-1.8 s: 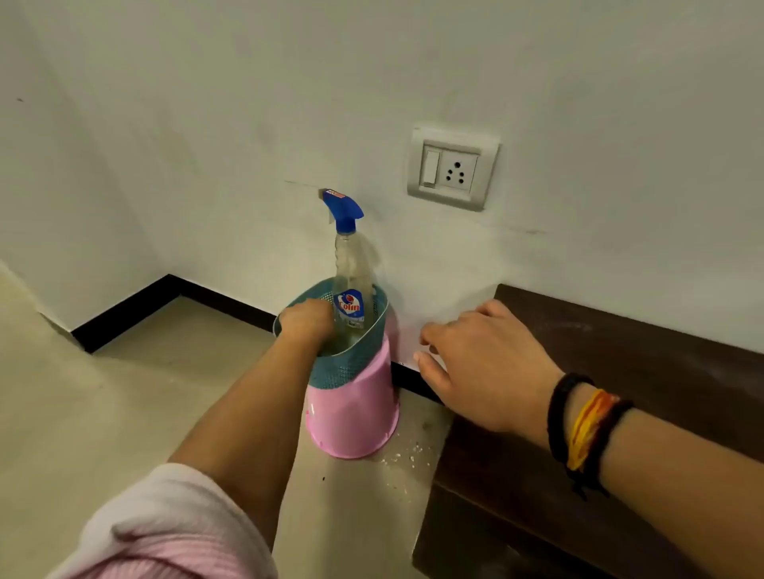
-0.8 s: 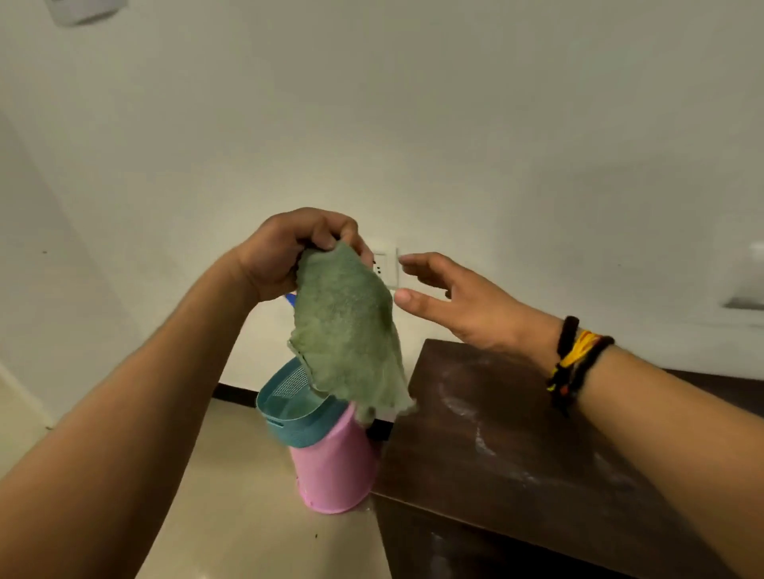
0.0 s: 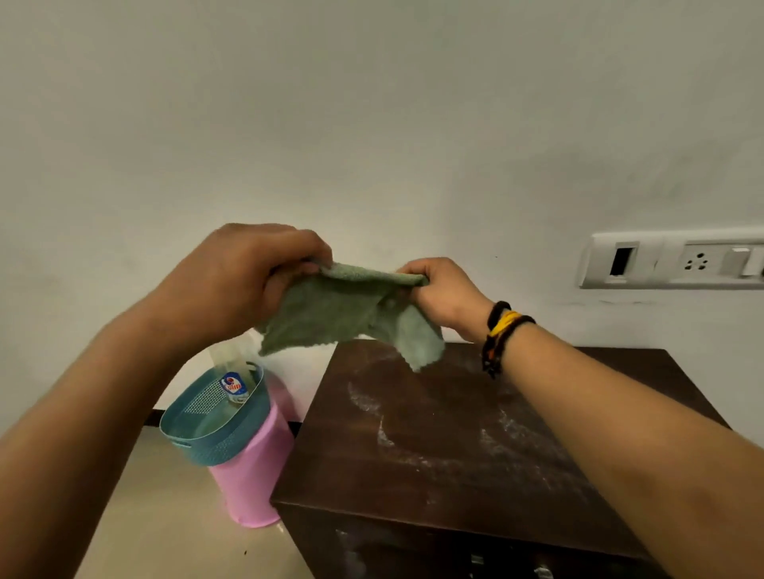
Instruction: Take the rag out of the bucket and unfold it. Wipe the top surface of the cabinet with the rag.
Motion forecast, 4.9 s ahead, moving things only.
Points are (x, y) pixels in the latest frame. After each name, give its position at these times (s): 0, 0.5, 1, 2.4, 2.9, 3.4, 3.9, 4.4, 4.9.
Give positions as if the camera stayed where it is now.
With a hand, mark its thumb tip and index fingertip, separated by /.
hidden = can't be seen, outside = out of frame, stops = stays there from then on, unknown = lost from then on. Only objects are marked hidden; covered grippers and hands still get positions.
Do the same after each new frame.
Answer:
green cleaning rag: (352, 309) (385, 426) (369, 427) (379, 414) (368, 476) (381, 437) (441, 453) (454, 491) (442, 404)
left hand: (303, 263)/(327, 264) (378, 393)/(376, 404) (409, 401)/(393, 369) (408, 395)/(399, 369) (401, 452)/(389, 415) (411, 419)/(402, 388) (469, 440)/(465, 404) (490, 472)/(480, 429) (472, 386)/(458, 363)
right hand: (405, 293)/(392, 296) (422, 367)/(406, 360) (403, 388)/(412, 362) (418, 422)/(423, 385) (448, 447)/(443, 406) (456, 462)/(453, 404) (495, 445)/(478, 388) (511, 431)/(487, 385) (524, 402)/(508, 372)

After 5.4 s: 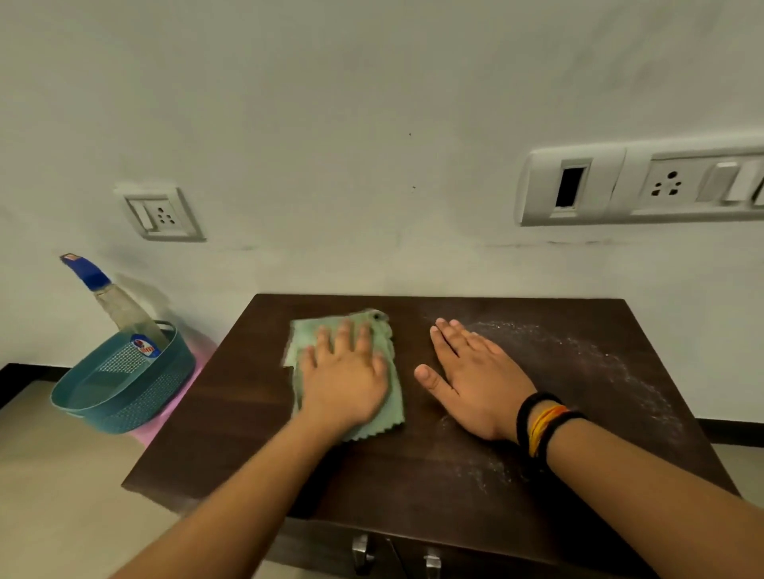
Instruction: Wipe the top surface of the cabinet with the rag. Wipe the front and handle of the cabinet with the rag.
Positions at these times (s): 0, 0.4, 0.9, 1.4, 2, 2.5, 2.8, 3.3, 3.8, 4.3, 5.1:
green cleaning rag: (346, 375) (425, 396) (419, 350) (509, 381) (509, 389) (580, 392) (547, 483) (607, 435) (582, 362) (531, 513) (209, 451)
left hand: (378, 348)/(364, 318) (464, 373)/(454, 333) (451, 329)/(438, 303) (553, 364)/(544, 324) (554, 364)/(539, 322) (645, 397)/(644, 345) (603, 454)/(582, 394) (661, 412)/(629, 364) (628, 346)/(597, 311) (581, 494)/(571, 418) (197, 457)/(208, 418)
right hand: (420, 368)/(431, 323) (472, 371)/(478, 324) (505, 380)/(512, 331) (562, 371)/(572, 324) (634, 371)/(614, 321) (660, 364)/(625, 323) (650, 361)/(624, 328) (744, 344)/(653, 329) (759, 340)/(652, 333) (536, 452)/(546, 393) (366, 513)/(364, 426)

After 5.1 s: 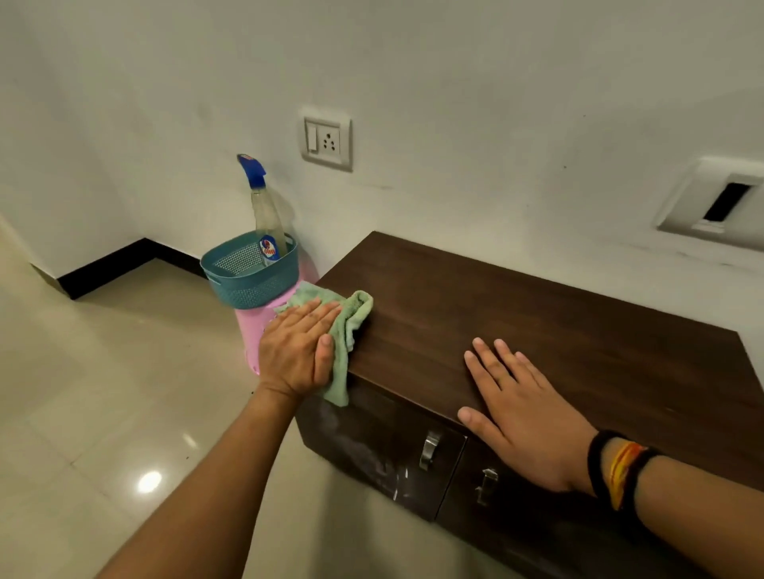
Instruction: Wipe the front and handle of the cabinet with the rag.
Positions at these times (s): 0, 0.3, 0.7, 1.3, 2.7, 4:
green cleaning rag: (333, 328) (313, 326) (302, 387) (303, 361) (313, 406) (370, 469)
left hand: (328, 327)/(335, 305) (297, 328)/(283, 295) (315, 383)/(290, 367) (294, 361)/(268, 346) (302, 402)/(288, 404) (352, 463)/(352, 470)
right hand: (460, 406)/(466, 348) (424, 393)/(418, 340) (341, 368)/(320, 335) (330, 368)/(312, 333) (328, 373)/(306, 332) (328, 366)/(304, 332)

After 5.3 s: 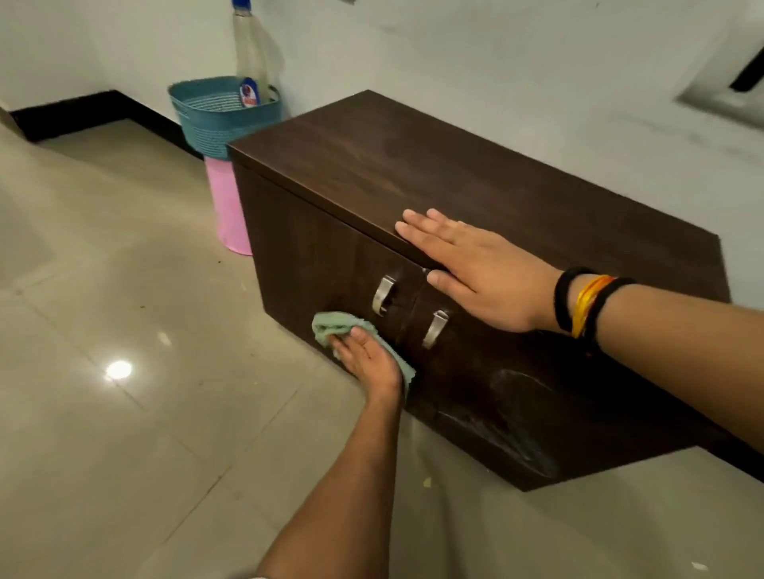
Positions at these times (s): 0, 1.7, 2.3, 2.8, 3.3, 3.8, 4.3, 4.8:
green cleaning rag: (358, 335) (605, 386) (473, 431) (448, 413) (424, 397) (438, 386) (373, 341) (527, 363)
left hand: (352, 332)/(333, 334) (657, 424)/(655, 369) (469, 425)/(452, 429) unknown
right hand: (432, 272)/(403, 222) (632, 327)/(583, 292) (630, 328)/(583, 292) (626, 326)/(581, 289) (630, 331)/(581, 295) (634, 337)/(582, 295) (601, 325)/(557, 275) (604, 309)/(548, 273)

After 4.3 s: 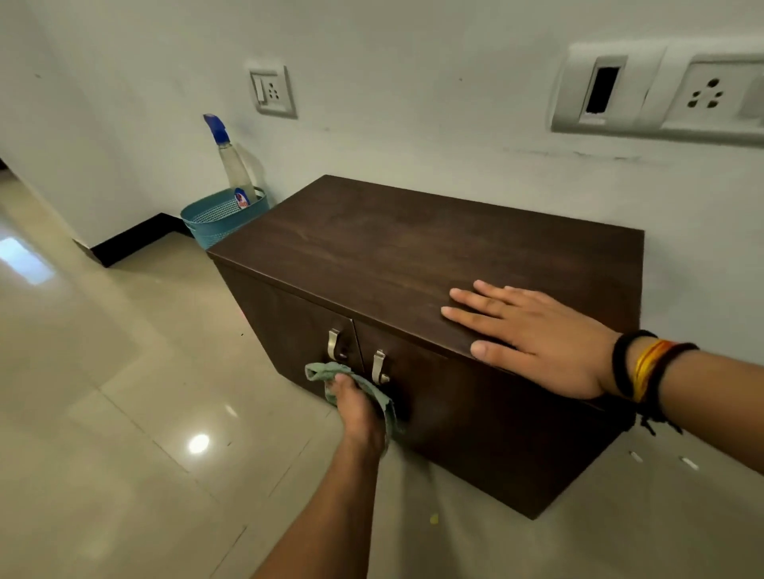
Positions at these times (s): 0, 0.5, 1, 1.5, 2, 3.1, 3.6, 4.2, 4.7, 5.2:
green cleaning rag: (352, 384) (449, 386) (467, 411) (351, 383) (306, 357) (335, 357) (332, 351) (340, 372) (340, 366) (363, 393)
left hand: (338, 376)/(354, 367) (481, 397)/(476, 380) (481, 431)/(470, 413) (337, 372)/(327, 365) (285, 344)/(292, 334) (327, 351)/(329, 350) (328, 350)/(329, 350) (333, 363)/(334, 363) (333, 361)/(333, 365) (348, 375)/(354, 383)
right hand: (474, 344)/(443, 306) (468, 330)/(434, 306) (374, 344)/(352, 291) (345, 325)/(316, 275) (327, 327)/(309, 258) (341, 333)/(348, 339) (351, 335)/(351, 343) (345, 336)/(347, 344) (341, 335)/(343, 343) (416, 355)/(397, 351)

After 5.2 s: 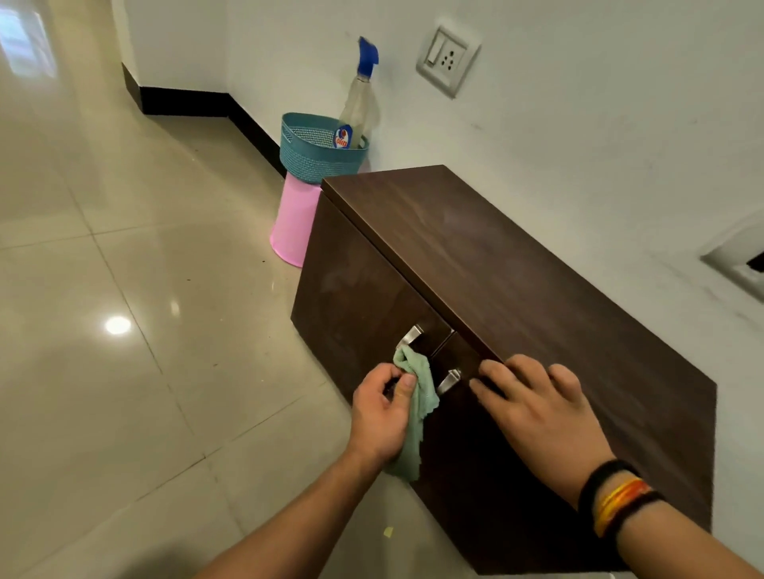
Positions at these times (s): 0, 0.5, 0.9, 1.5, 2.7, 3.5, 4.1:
green cleaning rag: (418, 400) (434, 379) (423, 394) (424, 392) (427, 389) (414, 402) (390, 412)
left hand: (410, 375)/(411, 385) (433, 373)/(427, 374) (425, 399)/(427, 393) (425, 394)/(423, 400) (424, 397)/(425, 396) (411, 402)/(407, 398) (389, 400)/(383, 399)
right hand: (512, 400)/(486, 384) (480, 389)/(471, 382) (473, 401)/(466, 392) (473, 403)/(467, 393) (475, 390)/(469, 387) (478, 397)/(470, 389) (542, 368)/(523, 340)

